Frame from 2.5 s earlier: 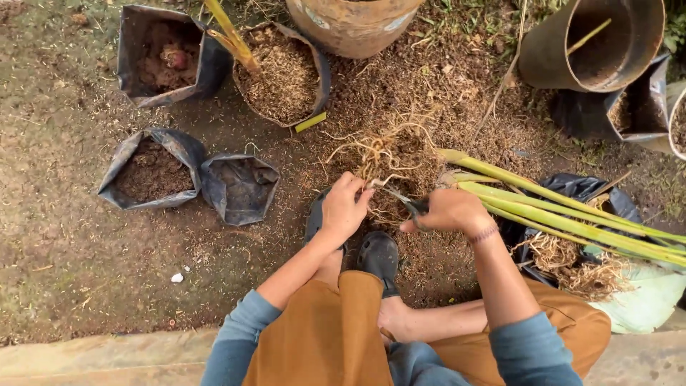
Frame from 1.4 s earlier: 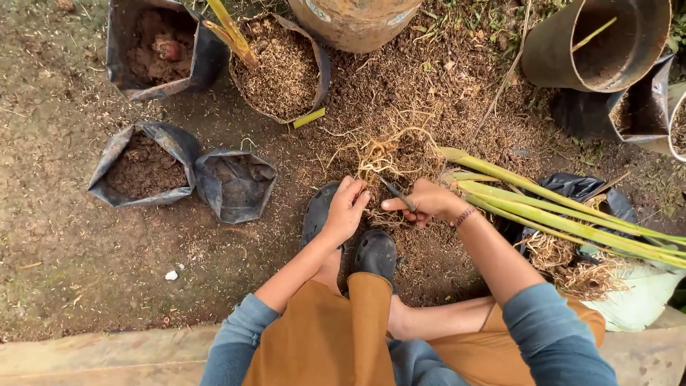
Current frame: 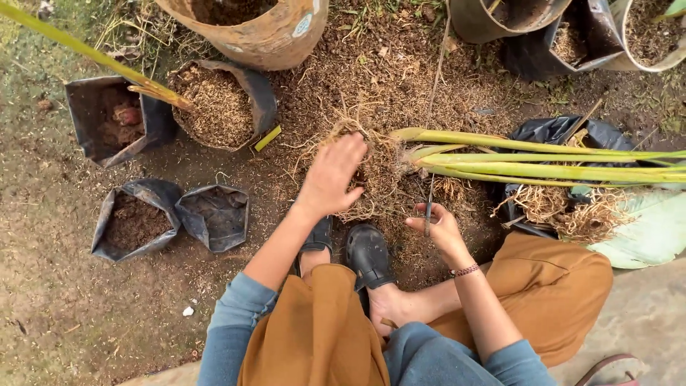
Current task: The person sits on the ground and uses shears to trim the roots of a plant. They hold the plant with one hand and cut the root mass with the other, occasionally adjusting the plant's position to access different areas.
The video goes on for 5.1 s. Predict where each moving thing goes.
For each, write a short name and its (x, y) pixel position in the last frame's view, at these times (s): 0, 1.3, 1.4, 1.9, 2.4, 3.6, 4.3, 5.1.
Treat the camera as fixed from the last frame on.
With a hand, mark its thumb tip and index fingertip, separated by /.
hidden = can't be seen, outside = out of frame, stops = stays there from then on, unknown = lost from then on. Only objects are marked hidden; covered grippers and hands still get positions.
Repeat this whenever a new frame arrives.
black-handled shears: (429, 208) (407, 145) (410, 146) (403, 148) (370, 150) (362, 152) (355, 146) (388, 132)
plant with long green stalks and root ball: (450, 159) (471, 155) (476, 154) (470, 154) (457, 155) (441, 155) (436, 153) (460, 154)
left hand: (362, 187)/(366, 143) (325, 120)/(325, 123) (326, 119)/(326, 123) (322, 121)/(324, 122) (321, 122)/(322, 118) (345, 148)/(330, 122) (318, 137)/(320, 131) (299, 139)/(301, 136)
right hand: (403, 224)/(417, 210) (418, 152)/(430, 147) (418, 162)/(435, 147) (417, 159)/(430, 151) (373, 178)/(397, 147) (364, 179)/(389, 157) (366, 155)/(378, 132) (371, 155)/(397, 139)

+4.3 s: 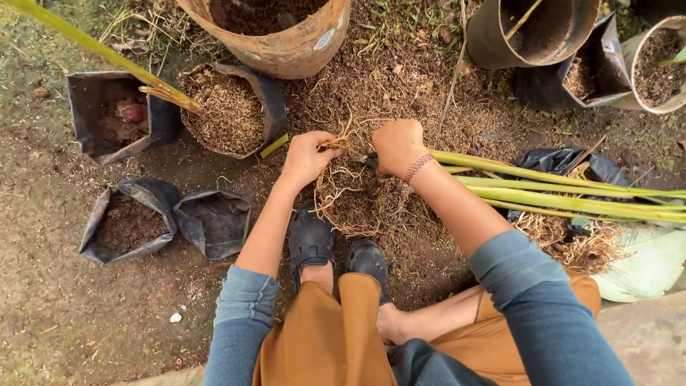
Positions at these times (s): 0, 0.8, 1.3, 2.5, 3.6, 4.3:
black-handled shears: (370, 162) (409, 153) (455, 207) (419, 209) (405, 188) (391, 148)
plant with long green stalks and root ball: (456, 178) (473, 176) (468, 180) (472, 182) (458, 188) (459, 190)
left hand: (335, 152)/(338, 146) (312, 149)/(313, 146) (369, 190)/(378, 172) (381, 217)/(367, 160) (367, 147)/(352, 156) (368, 194)/(347, 150)
right hand: (381, 171)/(394, 149) (391, 175)/(416, 160) (435, 216)/(457, 206) (402, 223)/(424, 202) (383, 190)/(408, 171) (371, 153)/(390, 152)

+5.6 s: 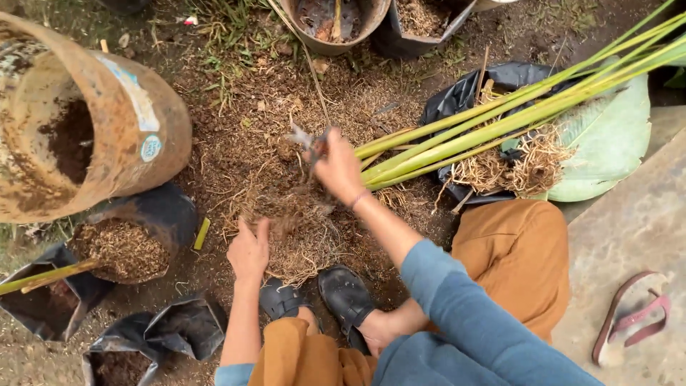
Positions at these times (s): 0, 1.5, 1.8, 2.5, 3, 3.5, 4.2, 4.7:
black-handled shears: (312, 146) (464, 145) (480, 132) (499, 116) (556, 109) (578, 112) (346, 214) (306, 263)
plant with long green stalks and root ball: (391, 161) (500, 175) (500, 175) (500, 175) (500, 175) (500, 175) (383, 206) (358, 237)
thin dry stick: (317, 86) (411, 137) (423, 103) (456, 160) (439, 194) stops
left hand: (266, 217)/(246, 219) (408, 129)/(383, 111) (434, 75)/(410, 36) (466, 136)/(461, 161) (437, 171)/(439, 152) (371, 166)/(374, 151) (243, 216)/(227, 198) (248, 295)/(252, 260)
right hand: (302, 154)/(318, 144) (444, 153)/(455, 141) (453, 137)/(460, 128) (476, 117)/(487, 109) (540, 125)/(550, 128) (561, 114)/(586, 124) (338, 245)/(371, 225) (297, 301)/(316, 255)

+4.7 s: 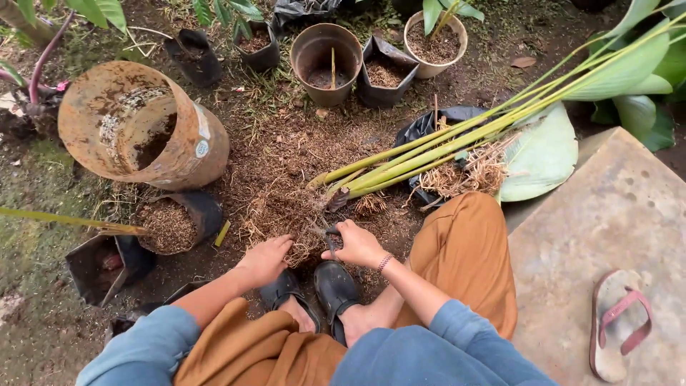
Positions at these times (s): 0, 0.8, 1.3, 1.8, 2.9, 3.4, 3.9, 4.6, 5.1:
black-handled shears: (330, 235) (334, 233) (352, 221) (350, 226) (298, 278) (299, 278) (287, 273) stops
plant with long green stalks and root ball: (364, 178) (362, 184) (353, 189) (349, 190) (337, 190) (342, 189) (343, 188) (335, 189) (336, 190)
left hand: (283, 266)/(289, 240) (279, 260)/(275, 260) (269, 255)/(267, 238) (255, 263)/(250, 266) (276, 273)/(273, 278) (252, 267)/(251, 267) (276, 230)/(265, 236) (263, 246)/(263, 249) (265, 249)/(267, 254)
right hand: (321, 259)/(338, 235) (331, 251)/(352, 256) (340, 238)/(358, 243) (335, 242)/(353, 226) (293, 278)/(299, 300) (295, 286)/(308, 300) (285, 270)/(288, 294) (270, 270)/(281, 285) (283, 264)/(288, 286)

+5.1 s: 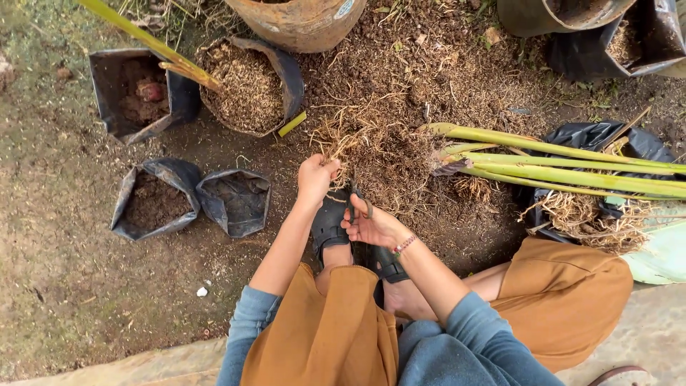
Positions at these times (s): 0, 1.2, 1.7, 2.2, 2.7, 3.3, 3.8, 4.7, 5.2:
black-handled shears: (353, 199) (347, 186) (350, 187) (350, 181) (345, 189) (348, 172) (349, 167) (395, 197) (529, 173)
plant with long green stalks and root ball: (479, 152) (482, 149) (483, 149) (482, 148) (484, 150) (480, 152) (483, 154) (488, 136) (488, 136)
clump of cut roots: hidden hidden hidden hidden hidden hidden (344, 140) (350, 133) (438, 126)
left hand: (337, 161)/(336, 168) (340, 162)/(339, 158) (363, 141)/(338, 130) (343, 148)/(339, 158) (341, 144)/(336, 143) (341, 153)/(340, 155) (336, 147)/(334, 142) (337, 135)/(340, 114) (472, 166)/(462, 137)
right hand: (355, 193)/(346, 217) (340, 172)/(335, 198) (340, 182)/(335, 202) (346, 170)/(336, 193) (336, 178)/(325, 205) (342, 153)/(334, 181) (346, 154)/(336, 178) (375, 214)/(380, 203) (499, 179)/(498, 154)

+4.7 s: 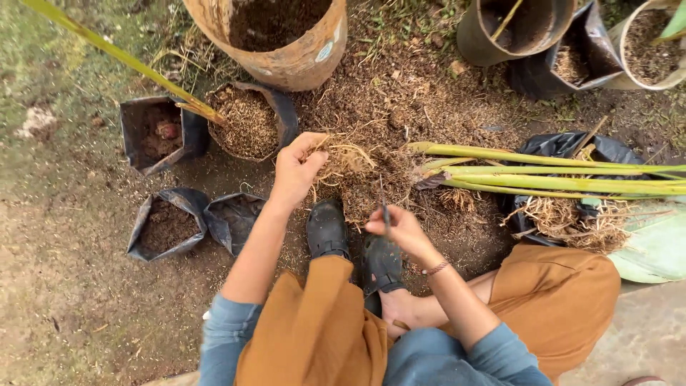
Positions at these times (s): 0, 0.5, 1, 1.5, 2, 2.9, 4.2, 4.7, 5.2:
black-handled shears: (385, 212) (490, 176) (545, 158) outside (634, 193) (566, 187) (384, 185) (390, 206) (367, 208)
clump of cut roots: (341, 159) (419, 148) (488, 170) (631, 209) (575, 215) (581, 219) stops
left hand: (326, 156)/(328, 140) (437, 171)/(427, 149) (535, 161)/(507, 157) outside/(655, 189) (592, 223)/(593, 199) (427, 143)/(413, 117) (376, 159)/(375, 163) (383, 178)/(360, 145) (364, 164)/(352, 141)
right hand: (366, 227)/(373, 220) (464, 181)/(464, 164) (523, 164)/(537, 152) outside (624, 210)/(634, 209) (536, 193)/(563, 175) (395, 167)/(376, 202) (403, 203)/(378, 235) (372, 205)/(355, 237)

